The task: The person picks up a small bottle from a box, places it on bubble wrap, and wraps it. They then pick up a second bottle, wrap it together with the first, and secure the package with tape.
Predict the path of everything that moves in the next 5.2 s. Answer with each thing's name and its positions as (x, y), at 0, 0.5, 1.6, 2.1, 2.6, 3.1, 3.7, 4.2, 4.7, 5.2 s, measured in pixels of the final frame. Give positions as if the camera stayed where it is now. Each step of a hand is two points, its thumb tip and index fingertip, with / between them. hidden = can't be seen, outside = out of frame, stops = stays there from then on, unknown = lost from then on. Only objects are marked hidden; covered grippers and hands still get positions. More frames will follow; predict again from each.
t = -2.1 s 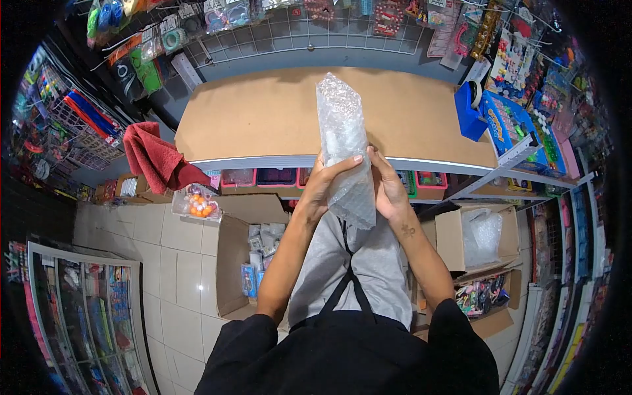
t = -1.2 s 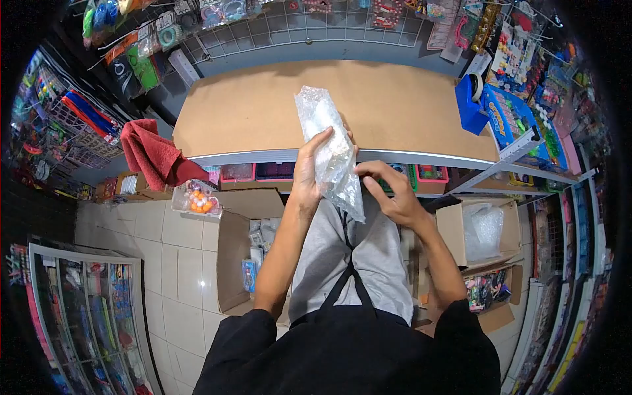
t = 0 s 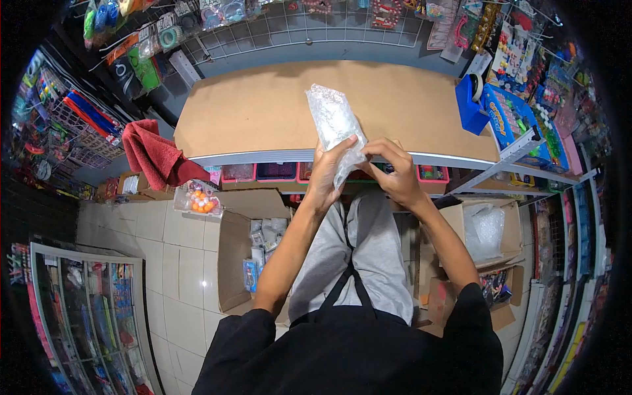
bubble-wrapped package: (337, 133) (343, 108) (338, 114) (338, 114) (337, 108) (340, 110) (347, 125) (351, 136) (349, 138) (343, 127)
left hand: (352, 139)/(347, 128) (344, 104)/(346, 108) (331, 135)/(327, 133) (331, 127)/(323, 131) (349, 142)/(351, 118) (350, 153)/(347, 122) (313, 145)/(330, 127) (316, 144)/(325, 128) (348, 165)/(342, 130) (349, 154)/(345, 130)
right hand: (361, 167)/(363, 153) (361, 133)/(361, 126) (352, 128)/(355, 128) (354, 124)/(359, 122) (357, 121)/(363, 118) (355, 125)/(357, 126) (353, 103)/(346, 96) (370, 133)/(366, 127) (390, 173)/(372, 142) (377, 140)/(367, 131)

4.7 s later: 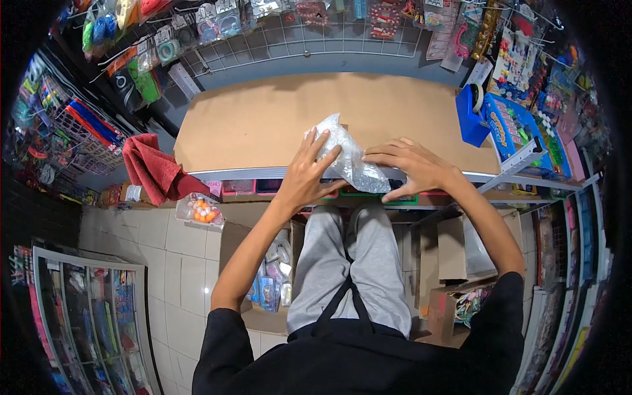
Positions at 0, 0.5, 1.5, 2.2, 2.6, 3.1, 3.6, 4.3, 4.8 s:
bubble-wrapped package: (345, 155) (339, 144) (339, 140) (339, 141) (338, 139) (344, 140) stops
left hand: (345, 183)/(338, 148) (346, 171)/(341, 147) (338, 158)/(338, 142) (344, 149)/(337, 138) (342, 147)/(342, 130) (343, 154)/(346, 137) stops
right hand: (387, 191)/(368, 160) (374, 157)/(363, 148) (354, 140)/(357, 139) (348, 138)/(354, 138) (350, 130)/(359, 127) (381, 116)/(390, 112) (485, 115)/(487, 123) (486, 124)/(485, 130) (483, 128)/(484, 133)

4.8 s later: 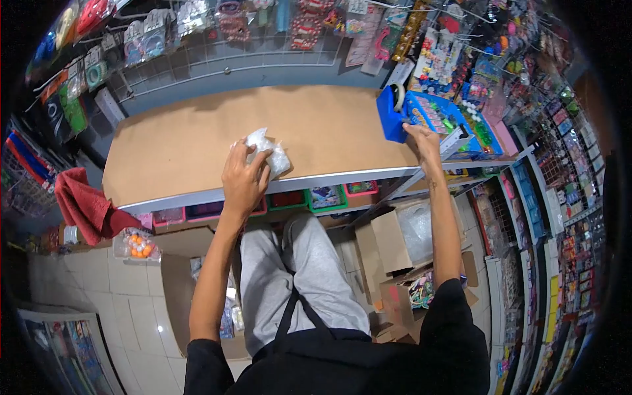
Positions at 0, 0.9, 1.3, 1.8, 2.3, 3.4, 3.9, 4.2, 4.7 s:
bubble-wrapped package: (268, 154) (266, 155) (263, 153) (261, 153) (258, 153) (237, 165) (219, 248) (205, 299) (222, 313)
left hand: (267, 167)/(268, 151) (266, 165)/(265, 150) (264, 160)/(256, 148) (263, 160)/(255, 149) (263, 162)/(256, 150) (230, 163)/(231, 155) (204, 236)/(216, 230) (197, 292)/(205, 289) (228, 308)/(217, 314)
right hand: (406, 125)/(407, 129) (295, 136)/(293, 132) (270, 145)/(267, 145) (261, 150)/(262, 148) (258, 151)/(264, 144) (290, 136)/(282, 125) (233, 266)/(227, 224) (240, 303)/(231, 274) (294, 272)/(291, 262)

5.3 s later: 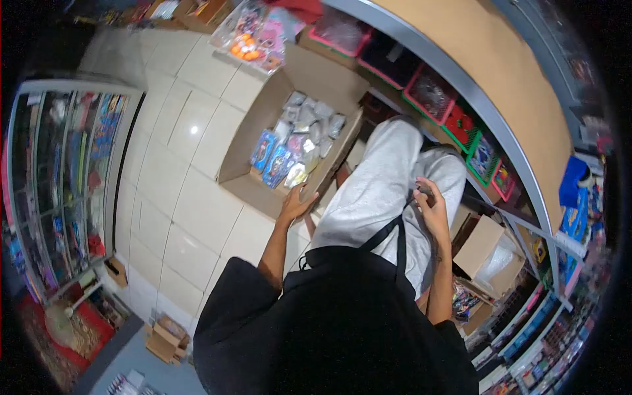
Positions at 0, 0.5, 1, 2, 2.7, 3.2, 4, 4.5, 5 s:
clear bubble wrap sheet: (496, 265) (496, 265) (496, 265) (514, 273) (567, 221) (553, 143) (524, 111) (526, 110) (514, 99)
left hand: (317, 194)/(304, 183) (415, 116)/(414, 109) (535, 128)/(536, 111) (540, 133)/(540, 115) (529, 150)/(521, 123) (537, 99)/(528, 94) (528, 126)/(532, 98) (526, 121)/(530, 93) unknown
right hand: (415, 193)/(417, 180) (459, 194)/(463, 188) (497, 263)/(499, 260) (525, 287)/(526, 279) (553, 246)/(557, 229) (563, 186)/(561, 171) (508, 228)/(513, 225) (559, 133)/(559, 132) (551, 110)/(560, 108)

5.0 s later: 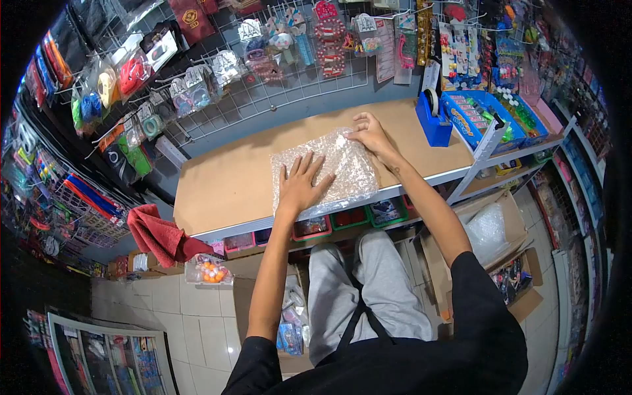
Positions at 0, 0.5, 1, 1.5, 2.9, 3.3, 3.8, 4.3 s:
clear bubble wrap sheet: (324, 173) (335, 170) (336, 167) (338, 167) (334, 168) (323, 168) stops
small yellow bottle with white cap: hidden hidden hidden (452, 308) (459, 184) (376, 146) (353, 152) (365, 142)
right hand: (345, 138)/(353, 120) (408, 265)/(411, 260) (477, 311)/(476, 303) (454, 309)/(456, 308) (467, 171)/(455, 169) (376, 129)/(366, 141) (349, 135)/(342, 146) (362, 128)/(354, 139)

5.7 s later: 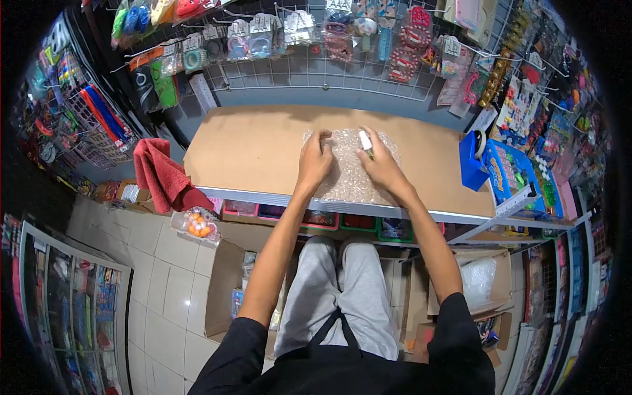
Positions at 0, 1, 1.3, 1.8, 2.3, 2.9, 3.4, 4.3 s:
small yellow bottle with white cap: (367, 145) (352, 162) (352, 166) (351, 166) (350, 164) (352, 162) (352, 159) (351, 156)
left hand: (326, 146)/(327, 134) (327, 147)/(329, 141) (335, 149)/(334, 139) (351, 180)/(347, 154) (349, 178)/(343, 151) (343, 173)/(344, 151) (337, 167)/(336, 153) (310, 154)/(297, 150)
right hand: (358, 152)/(366, 126) (345, 170)/(360, 153) (376, 146)/(390, 139) (374, 141)/(379, 138) (364, 156)/(372, 148) (353, 171)/(360, 151) (357, 171)/(359, 150) (359, 162)/(363, 141)

